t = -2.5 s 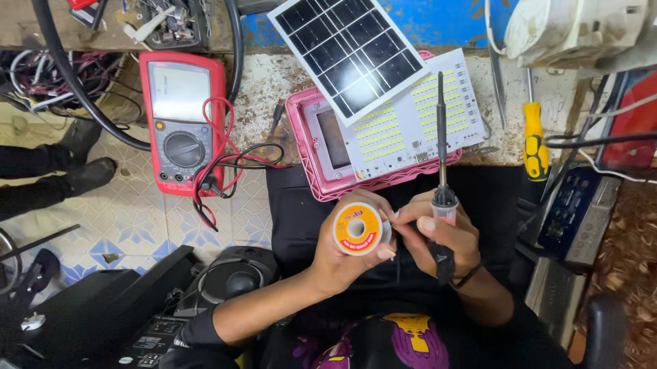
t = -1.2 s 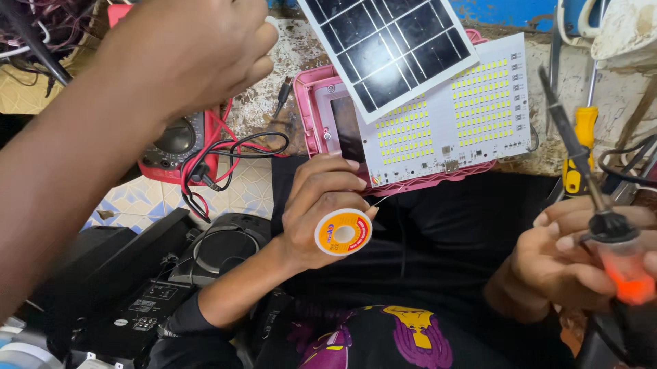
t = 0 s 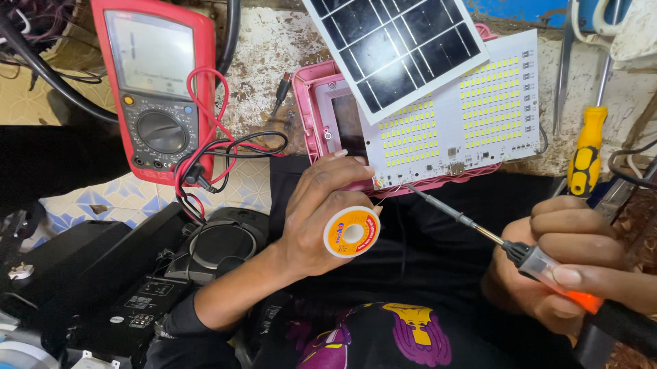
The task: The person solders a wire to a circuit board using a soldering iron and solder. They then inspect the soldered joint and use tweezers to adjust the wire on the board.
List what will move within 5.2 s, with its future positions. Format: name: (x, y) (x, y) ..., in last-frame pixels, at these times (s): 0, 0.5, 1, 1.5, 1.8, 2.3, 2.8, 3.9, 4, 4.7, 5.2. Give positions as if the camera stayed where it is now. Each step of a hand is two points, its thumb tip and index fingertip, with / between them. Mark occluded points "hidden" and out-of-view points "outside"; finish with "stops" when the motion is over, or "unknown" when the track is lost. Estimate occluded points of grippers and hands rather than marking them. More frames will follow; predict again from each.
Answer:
right hand: (566, 312)/(547, 274) (559, 305)/(540, 271) (577, 295)/(557, 266) (570, 301)/(541, 262) (574, 299)/(546, 261) (575, 300)/(548, 259) (575, 293)/(555, 259) (567, 302)/(541, 267) (569, 301)/(544, 265) (571, 307)/(542, 271) (571, 308)/(541, 275)

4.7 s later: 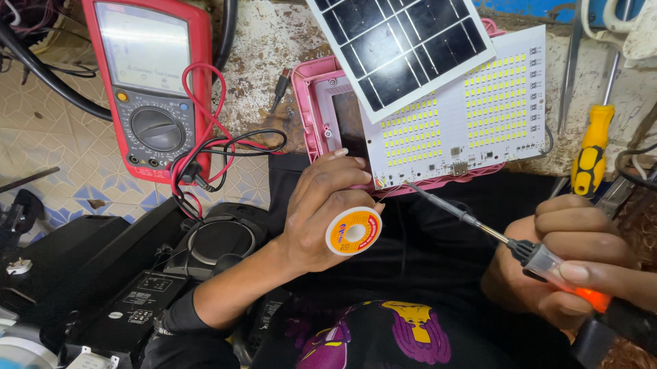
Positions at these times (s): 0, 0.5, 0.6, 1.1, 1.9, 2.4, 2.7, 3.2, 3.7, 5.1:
soldering iron: (535, 258) (535, 259) (532, 258) (524, 255) (518, 262) (517, 267) (520, 267) (531, 269) (531, 268) (548, 264)
right hand: (575, 310)/(545, 271) (575, 311)/(544, 275) (571, 309)/(542, 273) (562, 306)/(540, 268) (554, 318)/(539, 273) (548, 316)/(538, 279) (555, 324)/(539, 280) (575, 328)/(548, 277) (576, 322)/(554, 274) (612, 325)/(573, 272)

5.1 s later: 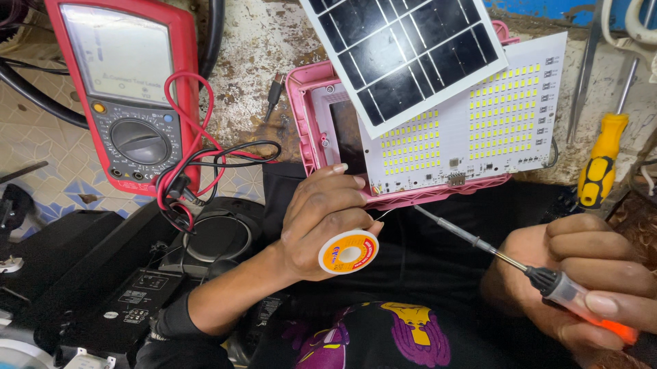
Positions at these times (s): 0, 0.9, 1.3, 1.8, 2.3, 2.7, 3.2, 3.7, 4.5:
solder spool with orange label: (348, 252) (368, 239) (371, 235) (371, 234) (371, 234) (372, 234) (371, 234) (328, 241) (264, 216)
soldering iron: (554, 285) (550, 271) (535, 269) (527, 269) (521, 271) (530, 276) (542, 275) (559, 276) (576, 285)
left hand: (382, 222)/(370, 216) (383, 218)/(377, 204) (380, 208)/(377, 202) (380, 209)/(377, 201) (379, 206)/(378, 201) (380, 207)/(378, 201) (380, 209)/(377, 201) (371, 214)/(350, 205) (295, 208)/(262, 176)
right hand: (620, 355)/(580, 294) (615, 330)/(566, 278) (580, 323)/(565, 279) (565, 326)/(547, 279) (560, 333)/(538, 284) (567, 341)/(552, 290) (588, 335)/(566, 285) (621, 343)/(573, 289) (553, 336)/(587, 318)

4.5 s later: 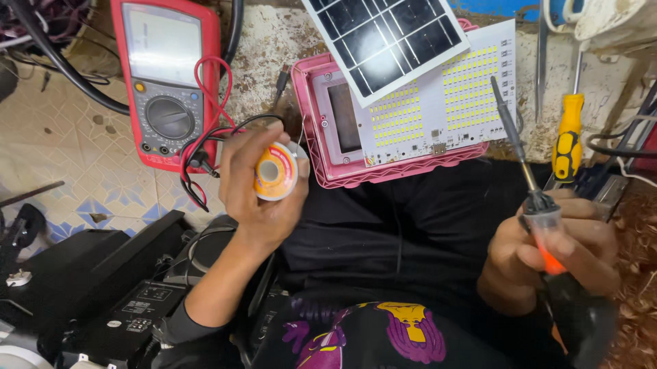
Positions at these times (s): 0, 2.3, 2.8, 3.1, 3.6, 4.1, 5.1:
solder spool with orange label: (274, 171) (241, 57) stops
white LED circuit board: (433, 99) (433, 99) (433, 99) (433, 99) (433, 99) (427, 109) (428, 130)
small solar panel: (384, 35) (384, 35) (384, 35) (384, 35) (384, 35) (384, 35) (368, 37)
pink plastic lamp housing: (338, 118) (338, 118) (338, 118) (338, 118) (338, 118) (338, 118) (313, 112)
left hand: (301, 158)/(274, 130) (361, 166)/(360, 127) (348, 161)/(359, 155) (353, 165)/(360, 159) (343, 166)/(360, 162) (345, 167)/(360, 164) (346, 185)/(368, 192)

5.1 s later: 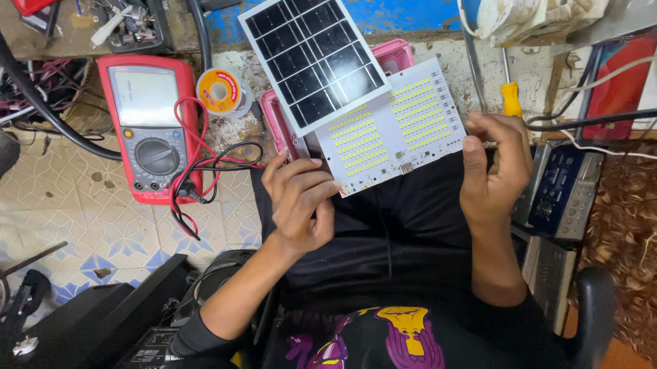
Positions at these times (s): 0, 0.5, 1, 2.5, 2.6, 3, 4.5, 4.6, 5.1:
white LED circuit board: (387, 129) (391, 128) (386, 124) (383, 119) stops
small solar panel: (314, 59) (314, 59) (315, 74) (304, 67) (303, 67) (300, 71) (304, 79) stops
metal tweezers: (475, 72) (475, 72) (475, 72) (351, 157) (349, 158) (347, 166) stops
left hand: (322, 183)/(341, 187) (318, 182)/(340, 186) (316, 180)/(323, 170) (331, 177)/(336, 166) stops
right hand: (478, 140)/(472, 115) (465, 146)/(465, 139) (457, 154)/(456, 157) (380, 188)/(375, 184) (380, 184)/(375, 183) (385, 178)/(377, 184) (375, 168)/(370, 176) (375, 166)/(367, 176) (374, 164)/(365, 178)

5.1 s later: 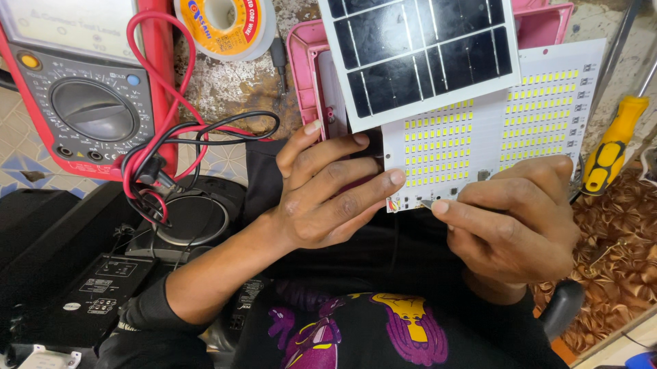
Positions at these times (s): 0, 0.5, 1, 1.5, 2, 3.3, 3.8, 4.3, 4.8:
left hand: (387, 186)/(399, 175) (386, 187)/(399, 175) (384, 188)/(400, 175) (386, 186)/(399, 175) (388, 188)/(400, 174) (385, 186)/(396, 172) (384, 185)/(398, 173) (381, 188)/(398, 175) (384, 199)/(396, 177)
right hand: (457, 188)/(438, 205) (456, 190)/(435, 209) (458, 191)/(435, 210) (445, 209)/(447, 205) (458, 193)/(455, 206) (447, 194)/(433, 197) (452, 187)/(431, 198) (456, 192)/(435, 201) (460, 199)/(437, 200)

